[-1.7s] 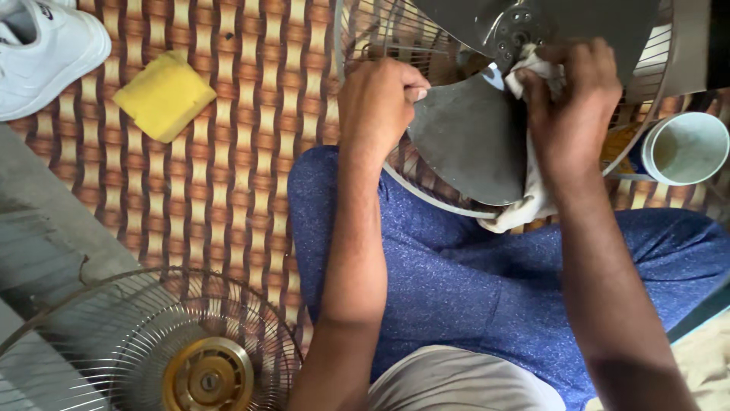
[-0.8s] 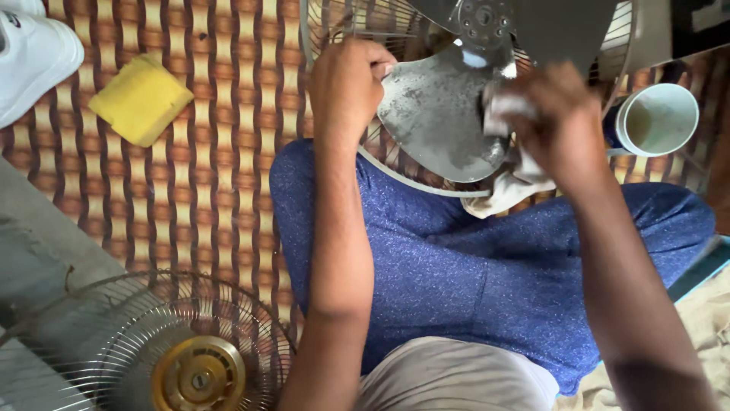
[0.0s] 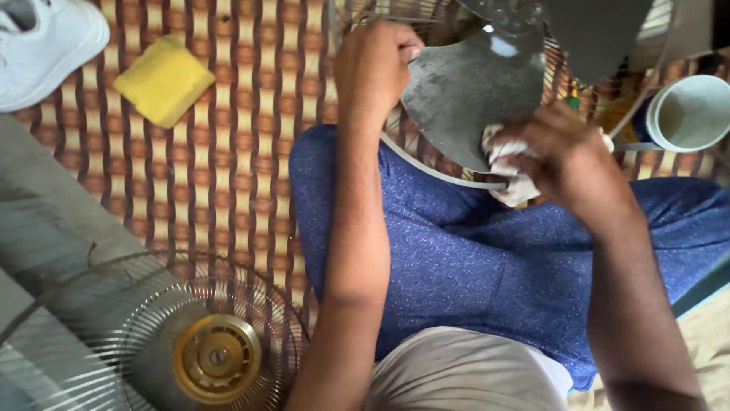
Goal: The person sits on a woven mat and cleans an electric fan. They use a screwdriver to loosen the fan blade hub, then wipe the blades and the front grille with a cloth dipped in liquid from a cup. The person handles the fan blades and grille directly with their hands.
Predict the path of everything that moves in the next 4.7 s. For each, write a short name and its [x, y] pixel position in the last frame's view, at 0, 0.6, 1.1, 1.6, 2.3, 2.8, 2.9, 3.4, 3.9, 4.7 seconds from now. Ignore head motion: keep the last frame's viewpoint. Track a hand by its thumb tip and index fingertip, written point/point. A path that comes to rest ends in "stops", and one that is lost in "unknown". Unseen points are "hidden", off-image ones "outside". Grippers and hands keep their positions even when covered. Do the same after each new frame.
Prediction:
white cleaning cloth: [511, 160] [460, 152] [516, 159] [534, 143] [530, 135] [524, 134] [528, 127] [543, 104] [549, 102] [561, 123]
gray three-blade fan propeller: [511, 14] [515, 16] [509, 7] [518, 2] [512, 4] [502, 1] [503, 5] [507, 5] [511, 2] [517, 0]
right hand: [501, 160]/[499, 138] [425, 135]/[419, 118] [510, 110]/[518, 89] [563, 36]/[570, 13] [509, 23]/[494, 7] [498, 24]/[496, 7] outside outside outside [565, 2]/outside

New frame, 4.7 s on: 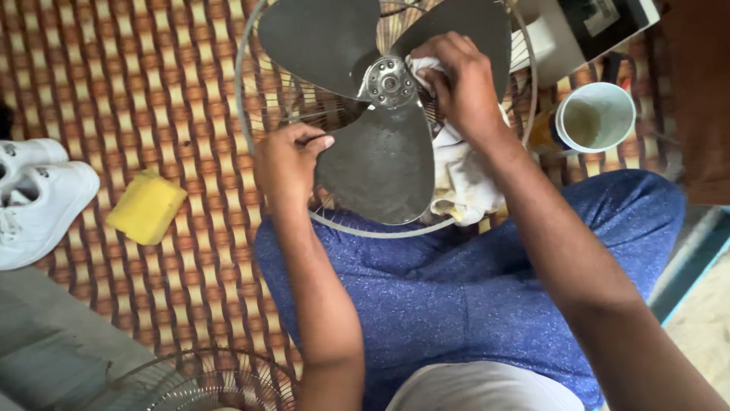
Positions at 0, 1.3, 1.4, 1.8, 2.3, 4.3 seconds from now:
white cleaning cloth: [462, 166] [475, 145] [475, 144] [480, 140] [459, 178] [406, 126]
gray three-blade fan propeller: [390, 83] [388, 85] [390, 84] [388, 83] [390, 87] [353, 84]
left hand: [330, 139]/[319, 133] [325, 136]/[317, 128] [326, 132]/[318, 126] [325, 134]/[317, 128] [327, 135]/[320, 127] [308, 134]/[300, 129]

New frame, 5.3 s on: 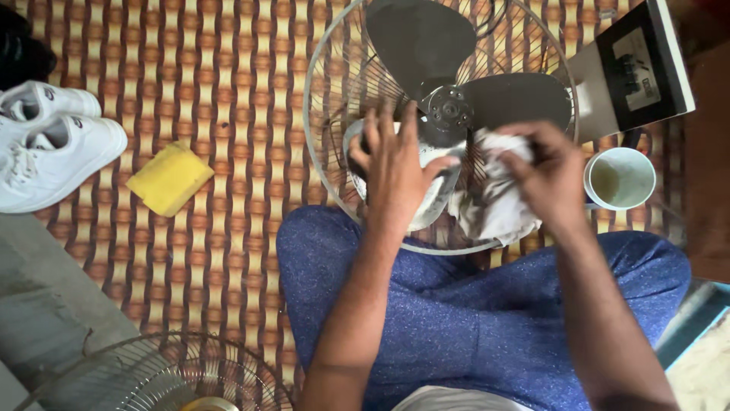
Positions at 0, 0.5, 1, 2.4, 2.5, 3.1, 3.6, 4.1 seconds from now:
white cleaning cloth: [497, 192] [552, 205] hidden [552, 155] [550, 156] [585, 160] [586, 154] [569, 159]
gray three-blade fan propeller: [447, 112] [476, 99] [468, 103] [462, 100] [462, 99] stops
left hand: [456, 160]/[408, 99] [452, 169]/[446, 106] [445, 141]/[452, 104] [471, 168]/[458, 102] stops
right hand: [501, 150]/[506, 128] [578, 173]/[587, 155] unknown

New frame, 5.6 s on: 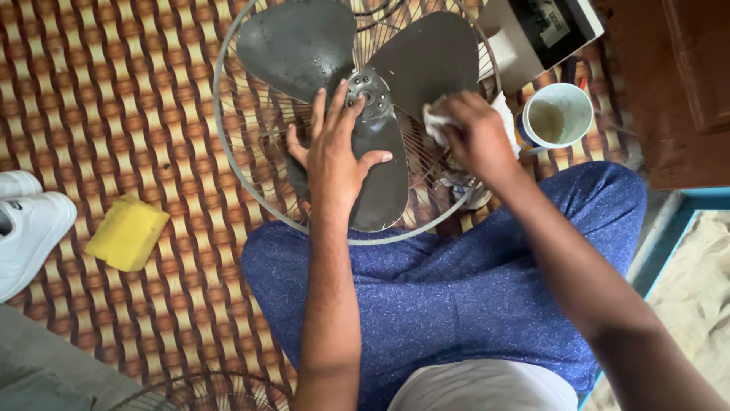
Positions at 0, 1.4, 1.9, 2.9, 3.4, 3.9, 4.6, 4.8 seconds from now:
white cleaning cloth: [493, 120] [487, 125] [486, 121] [495, 135] [505, 114] [478, 143] [474, 137] [473, 144]
right hand: [448, 129]/[438, 110] [499, 59]/[502, 45] [493, 51]/[502, 35] [445, 103]/[439, 80] [484, 67]/[491, 48] [489, 56]/[494, 45] [491, 66]/[512, 42] [484, 77]/[501, 64]

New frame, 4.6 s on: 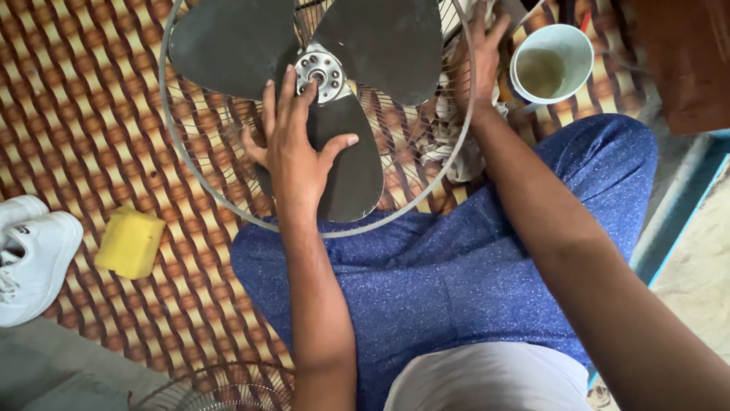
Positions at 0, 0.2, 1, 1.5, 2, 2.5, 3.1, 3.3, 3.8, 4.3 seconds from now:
white cleaning cloth: [454, 114] [454, 122] [439, 100] [429, 93] [357, 105] [334, 93] [374, 71] [407, 140] [413, 221] [440, 105]
gray three-blade fan propeller: [318, 76] [318, 81] [315, 89] [306, 87] [304, 92] [300, 92] [311, 88] [314, 91] [322, 88] [320, 88]
left hand: [360, 141]/[313, 86] [358, 141]/[313, 89] [357, 149]/[312, 93] [354, 149]/[308, 92] [351, 147]/[307, 96] [346, 146]/[301, 90] [354, 149]/[311, 93] [355, 150]/[313, 93] [360, 147]/[319, 92] [362, 151]/[319, 94]
right hand: [463, 36]/[483, 6] [457, 49]/[474, 32] [364, 88]/[341, 65] [350, 73]/[326, 56] [232, 50]/[207, 51] [213, 29]/[185, 21] [395, 10]/outside [432, 165]/[422, 111] [472, 172]/[449, 147] [544, 15]/[533, 25]

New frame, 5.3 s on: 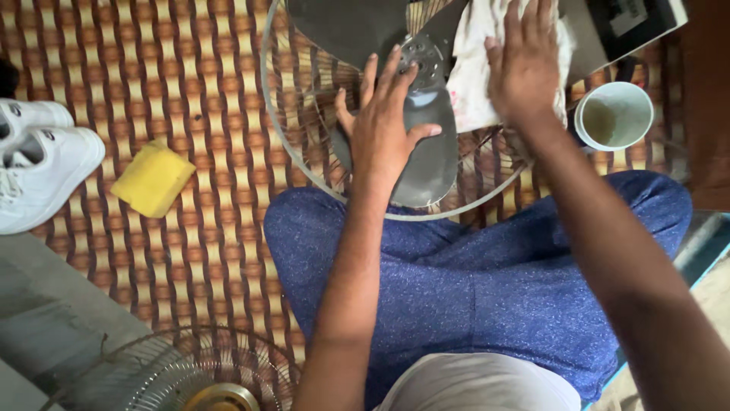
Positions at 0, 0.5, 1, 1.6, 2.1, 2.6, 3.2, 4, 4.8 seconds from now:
white cleaning cloth: [490, 69] [480, 56] [508, 95] [491, 51] [514, 109] [470, 96] [440, 116] [450, 149] [458, 66]
gray three-blade fan propeller: [417, 64] [416, 64] [425, 73] [422, 69] [420, 68] [435, 65] [424, 61] [433, 71] [428, 80]
left hand: [438, 134]/[412, 68] [437, 133]/[410, 68] [433, 145]/[419, 75] [439, 139]/[416, 72] [438, 139]/[415, 74] [370, 104]/[361, 86] [374, 130]/[364, 124] [381, 135]/[377, 135] [466, 171]/[437, 168]
right hand: [486, 46]/[509, 4] [460, 45]/[465, 1] [520, 112]/[520, 96] [467, 73]/[472, 33] [493, 149]/[490, 120] [429, 104]/[425, 68] [421, 141]/[407, 114] [431, 195]/[407, 169] [444, 86]/[434, 59]

